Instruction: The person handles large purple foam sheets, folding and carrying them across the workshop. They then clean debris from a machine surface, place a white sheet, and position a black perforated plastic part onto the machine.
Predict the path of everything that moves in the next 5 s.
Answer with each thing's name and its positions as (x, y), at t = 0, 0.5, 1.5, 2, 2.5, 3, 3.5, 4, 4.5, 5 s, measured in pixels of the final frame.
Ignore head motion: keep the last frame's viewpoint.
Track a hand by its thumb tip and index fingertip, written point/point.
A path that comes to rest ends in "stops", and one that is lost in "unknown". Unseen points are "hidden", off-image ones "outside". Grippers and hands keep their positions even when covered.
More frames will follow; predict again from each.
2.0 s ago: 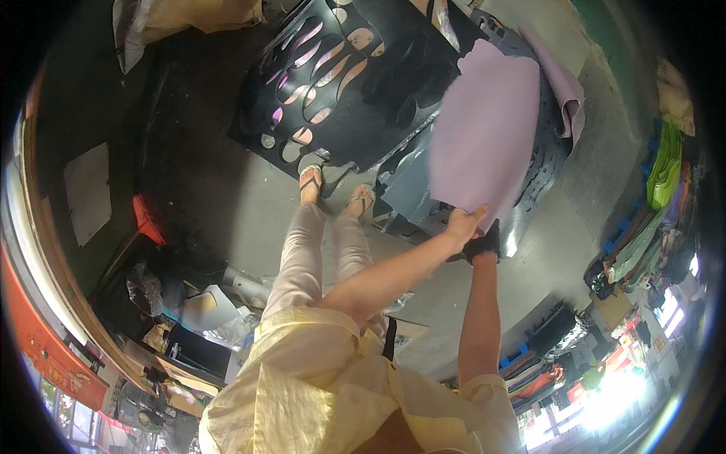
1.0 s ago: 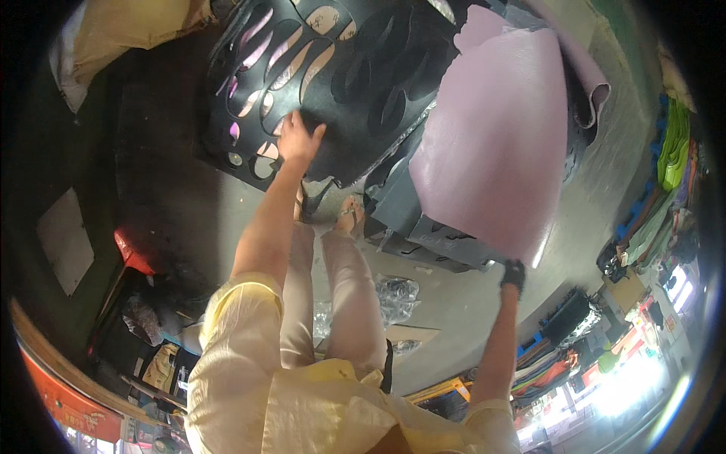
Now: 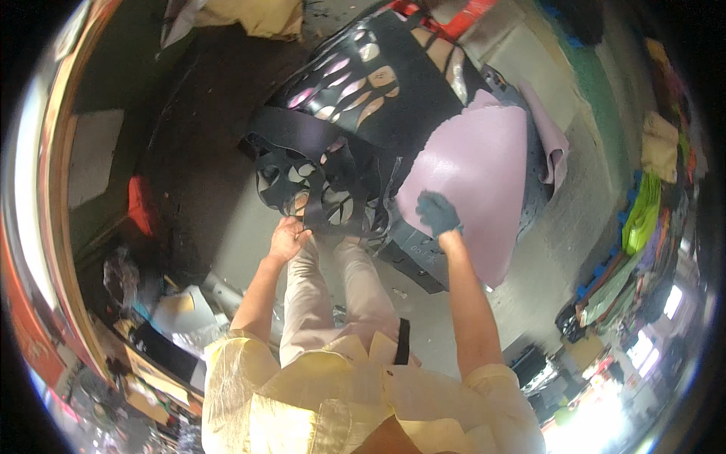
black sheet with cut-out holes: (323, 182) (254, 323) hidden (53, 321) (33, 259) hidden hidden (18, 260) stops
left hand: (309, 233)/(298, 235) (317, 396)/(309, 391) unknown
right hand: (421, 202)/(421, 195) (315, 176)/(320, 163) unknown

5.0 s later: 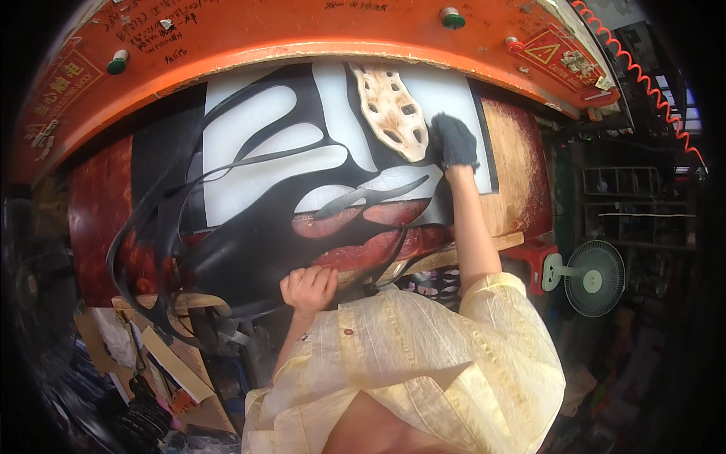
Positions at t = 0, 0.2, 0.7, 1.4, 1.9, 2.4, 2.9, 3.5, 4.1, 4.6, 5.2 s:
black sheet with cut-out holes: (301, 187) (296, 188) (296, 203) (293, 178) (269, 179) (282, 203) (268, 248) (276, 283) (292, 267) (306, 266) (322, 268)
cream sole-shaped cutting die: (391, 111) (391, 111) (391, 111) (391, 111) (391, 111) (391, 111) (378, 143) (418, 219) (483, 209) (503, 229) (506, 234)
red sliding table with white cutting board: (323, 170) (320, 163) (326, 124) (358, 115) (335, 108) (322, 129) (314, 192) (329, 195) stops
left hand: (331, 269)/(327, 269) (329, 264)/(324, 266) (313, 242)/(309, 241) (310, 222)/(282, 199) (306, 206)/(286, 194) (302, 263)/(295, 253) (308, 325)/(308, 322) (309, 348)/(307, 350) (290, 290)/(279, 289) (334, 272)/(322, 265) (401, 295)/(398, 261)
right hand: (441, 120)/(439, 117) (453, 151)/(446, 148) (484, 108)/(476, 109) (406, 302)/(407, 299) (406, 298)/(407, 297) (444, 220)/(438, 220) (355, 180)/(392, 117) (434, 226)/(404, 180) (503, 213)/(482, 183) (500, 225)/(516, 212) (434, 277)/(418, 254)

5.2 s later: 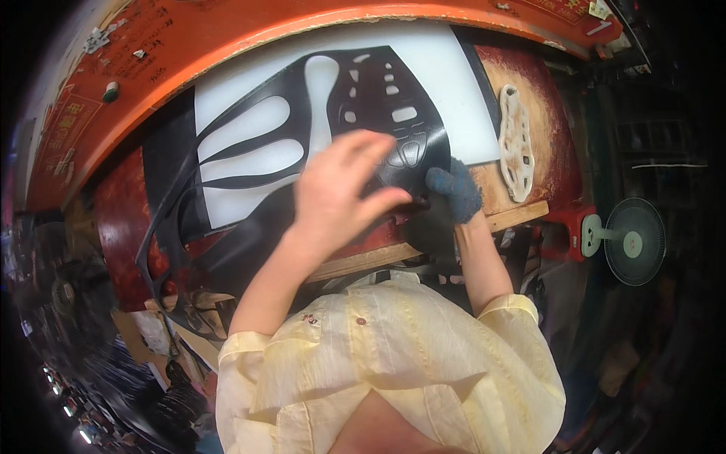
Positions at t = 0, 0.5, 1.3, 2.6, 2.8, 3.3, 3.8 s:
black sheet with cut-out holes: (312, 176) (314, 196) (309, 192) (305, 188) (309, 196) (303, 175) (306, 188)
left hand: (390, 185)/(374, 142) (418, 216)/(414, 195) (371, 165)/(348, 138) (342, 145)/(340, 131) (372, 161)/(377, 151) (320, 136)/(292, 112) (343, 154)/(336, 135)
right hand: (429, 172)/(411, 156) (434, 176)/(412, 167) (430, 210)/(423, 206) (429, 141)/(417, 140) (419, 143)/(410, 139) (447, 150)/(428, 158) (408, 174)/(404, 170)

